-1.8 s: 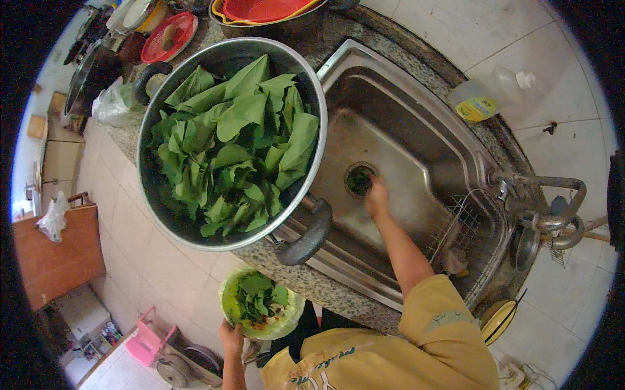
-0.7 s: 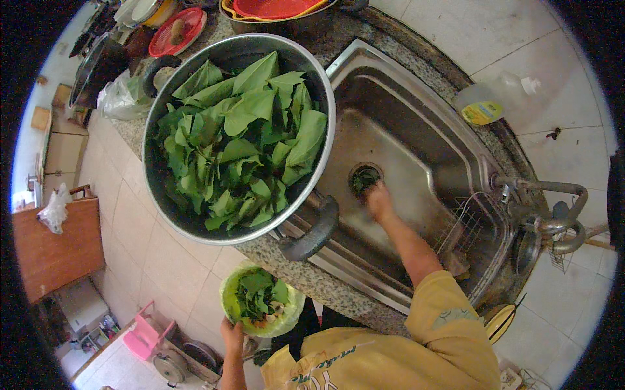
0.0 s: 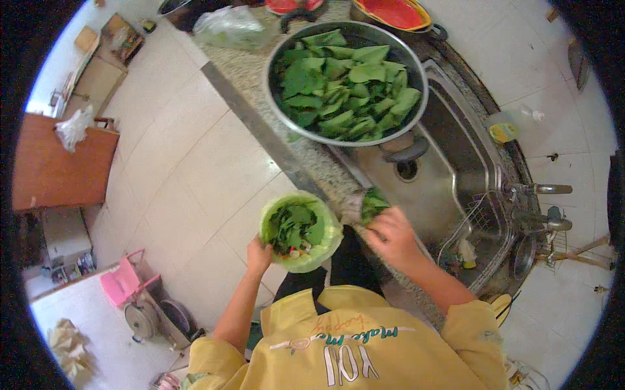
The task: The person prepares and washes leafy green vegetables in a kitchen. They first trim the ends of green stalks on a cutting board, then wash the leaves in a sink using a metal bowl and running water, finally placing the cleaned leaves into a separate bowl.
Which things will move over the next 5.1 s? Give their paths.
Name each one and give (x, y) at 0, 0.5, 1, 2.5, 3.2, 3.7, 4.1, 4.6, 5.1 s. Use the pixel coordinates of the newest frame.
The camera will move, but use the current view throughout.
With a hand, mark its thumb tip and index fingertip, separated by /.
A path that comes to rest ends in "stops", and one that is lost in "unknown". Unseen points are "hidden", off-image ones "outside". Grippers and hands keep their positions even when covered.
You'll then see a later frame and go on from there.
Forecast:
small green waste bin with liner: (300, 231) (291, 223) (295, 213) (299, 217) (295, 211) (286, 209) (286, 205) (289, 204) (295, 210)
metal sink strainer: (369, 206) (284, 232) (294, 237) (316, 236) (309, 215) (303, 212) (292, 215) (285, 238) (303, 216)
left hand: (267, 246)/(262, 233) (262, 239)/(258, 226) (261, 227)/(260, 211) (264, 229)/(264, 220) (264, 227)/(266, 223) (256, 228)/(260, 223) (258, 226)/(260, 220) (259, 229)/(262, 219) (262, 229)/(266, 220)
right hand: (368, 233)/(370, 227) (301, 226)/(305, 222) (315, 231)/(314, 234) (336, 226)/(336, 232) (334, 210)/(335, 215) (325, 202)/(326, 205) (315, 211)/(318, 208) (320, 244)/(315, 237) (333, 199)/(332, 202)

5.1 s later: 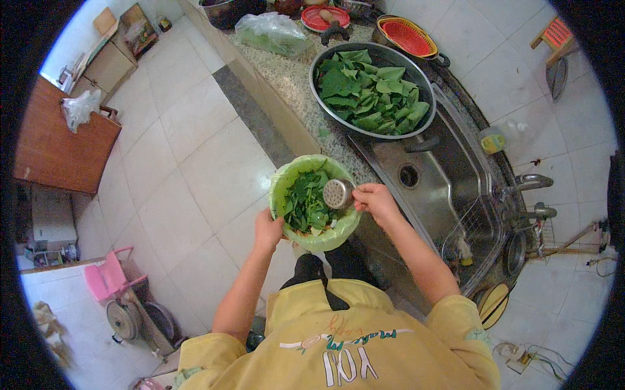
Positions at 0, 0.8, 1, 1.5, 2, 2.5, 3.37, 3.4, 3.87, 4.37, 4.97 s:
small green waste bin with liner: (314, 202) (311, 198) (308, 200) (285, 220) (279, 232) (278, 234) (280, 240) (281, 240) (299, 233) (308, 225) (305, 211)
metal sink strainer: (338, 193) (344, 190) (387, 180) (419, 169) (407, 171) stops
left hand: (281, 218)/(284, 210) (280, 219)/(282, 211) (275, 222)/(276, 214) (262, 242)/(260, 237) (263, 259)/(260, 253) (264, 261)/(260, 255) (268, 265)/(264, 259) (268, 265)/(264, 259) (279, 252)/(277, 249) (288, 240)/(284, 231) (288, 218)/(284, 208)
right hand: (354, 189)/(353, 192) (364, 212)/(357, 205) (393, 209)/(389, 202) (418, 184)/(420, 181) (405, 184)/(406, 179) (405, 175)/(406, 168) (411, 136)/(408, 137) (410, 134)/(408, 136) (419, 144)/(412, 142) (307, 219)/(311, 217) (312, 219)/(314, 217)

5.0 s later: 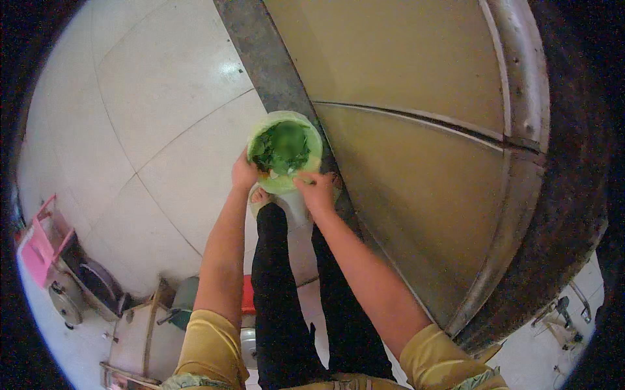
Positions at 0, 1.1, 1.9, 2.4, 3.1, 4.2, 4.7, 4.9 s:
small green waste bin with liner: (284, 151) (319, 191) (319, 191) (319, 191) (319, 191) hidden hidden hidden
large metal pot with black handles: hidden hidden hidden hidden (548, 244) (523, 215) stops
pile of green leaves: hidden hidden hidden hidden (546, 246) (524, 215) stops
right hand: (300, 184)/(304, 177) (575, 321)/(577, 308) (595, 281)/(589, 259) (580, 309)/(585, 278) (521, 325)/(522, 319) (542, 273)/(550, 270) (543, 269)/(548, 264) (543, 273)/(543, 266)

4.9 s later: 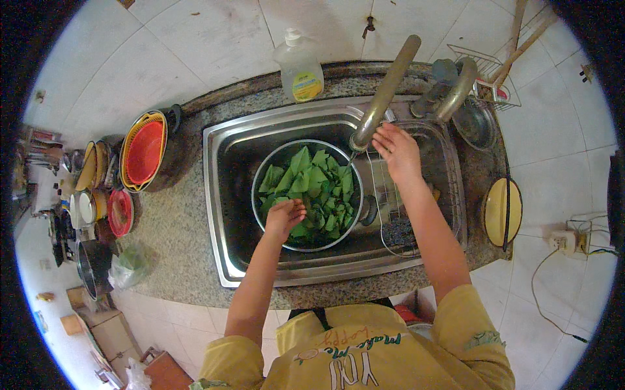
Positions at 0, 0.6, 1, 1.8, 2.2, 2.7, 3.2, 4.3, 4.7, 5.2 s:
left hand: (292, 200)/(300, 201) (289, 213)/(295, 212) (294, 213)/(300, 213) (294, 213)/(299, 212) (293, 208)/(299, 208) (291, 210)/(297, 210) (290, 199)/(293, 197) (344, 170)/(338, 174) (312, 163)/(307, 155) (323, 189)/(316, 172)
right hand: (389, 132)/(384, 127) (380, 118)/(374, 119) (377, 118)/(372, 120) (376, 117)/(372, 121) (376, 137)/(358, 146) (376, 122)/(371, 121) (366, 146)/(361, 143) (352, 169)/(347, 174) (332, 190)/(347, 173) (334, 186)/(339, 179)

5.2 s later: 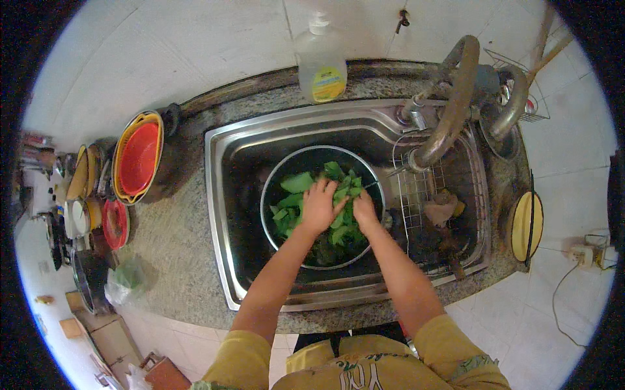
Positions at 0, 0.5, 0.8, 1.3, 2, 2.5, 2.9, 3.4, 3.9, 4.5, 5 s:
left hand: (341, 200)/(333, 182) (394, 182)/(391, 158) (367, 147)/(364, 136) (345, 148)/(353, 140) (421, 198)/(405, 162) (388, 201)/(401, 186) (336, 219)/(334, 215) (314, 248)/(314, 235) (302, 283)/(309, 271) (362, 334)/(365, 328) (283, 257)/(282, 259)
right hand: (351, 196)/(355, 188) (394, 147)/(372, 145) (385, 154)/(363, 155) (386, 177)/(374, 167) (381, 123)/(372, 137) (374, 154)/(380, 162) (397, 176)/(403, 185) (409, 216)/(411, 198) (415, 305)/(408, 296) (377, 337)/(369, 341) (362, 362)/(356, 367)

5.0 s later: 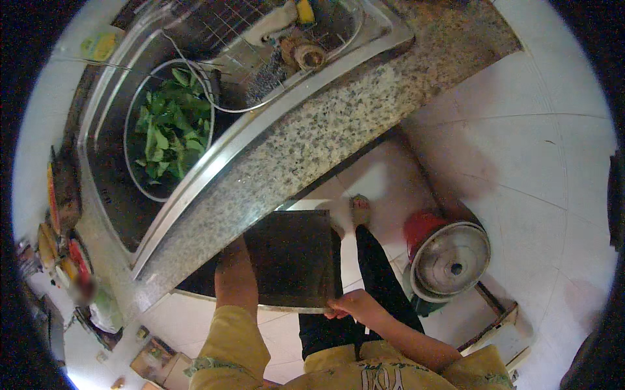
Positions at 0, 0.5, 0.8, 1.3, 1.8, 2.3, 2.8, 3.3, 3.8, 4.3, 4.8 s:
large stainless steel basin: hidden hidden (255, 229) (347, 290) (99, 252) (55, 212) (54, 217) (91, 163) (124, 95) (118, 90) (118, 113)
cabinet door: (283, 261) (276, 267) (282, 269) (217, 267) (366, 186) hidden hidden hidden hidden hidden hidden
left hand: (224, 212)/(228, 214) (209, 215)/(211, 219) (224, 239)/(219, 244) (263, 331)/(249, 302) (117, 322)/(103, 302) (72, 285)/(66, 272) (72, 287)/(63, 285) (83, 215)/(73, 204) (163, 28)/(154, 18) (146, 29)/(155, 28) (129, 40)/(142, 40)
right hand: (328, 306)/(330, 314) (331, 302)/(330, 312) (330, 291)/(330, 299) (327, 256)/(324, 259) (313, 180)/(306, 178) (331, 189)/(334, 169) (111, 194)/(110, 169) (117, 125)/(133, 120) (150, 109)/(180, 59) (148, 104)/(173, 52) (148, 122)/(169, 64)

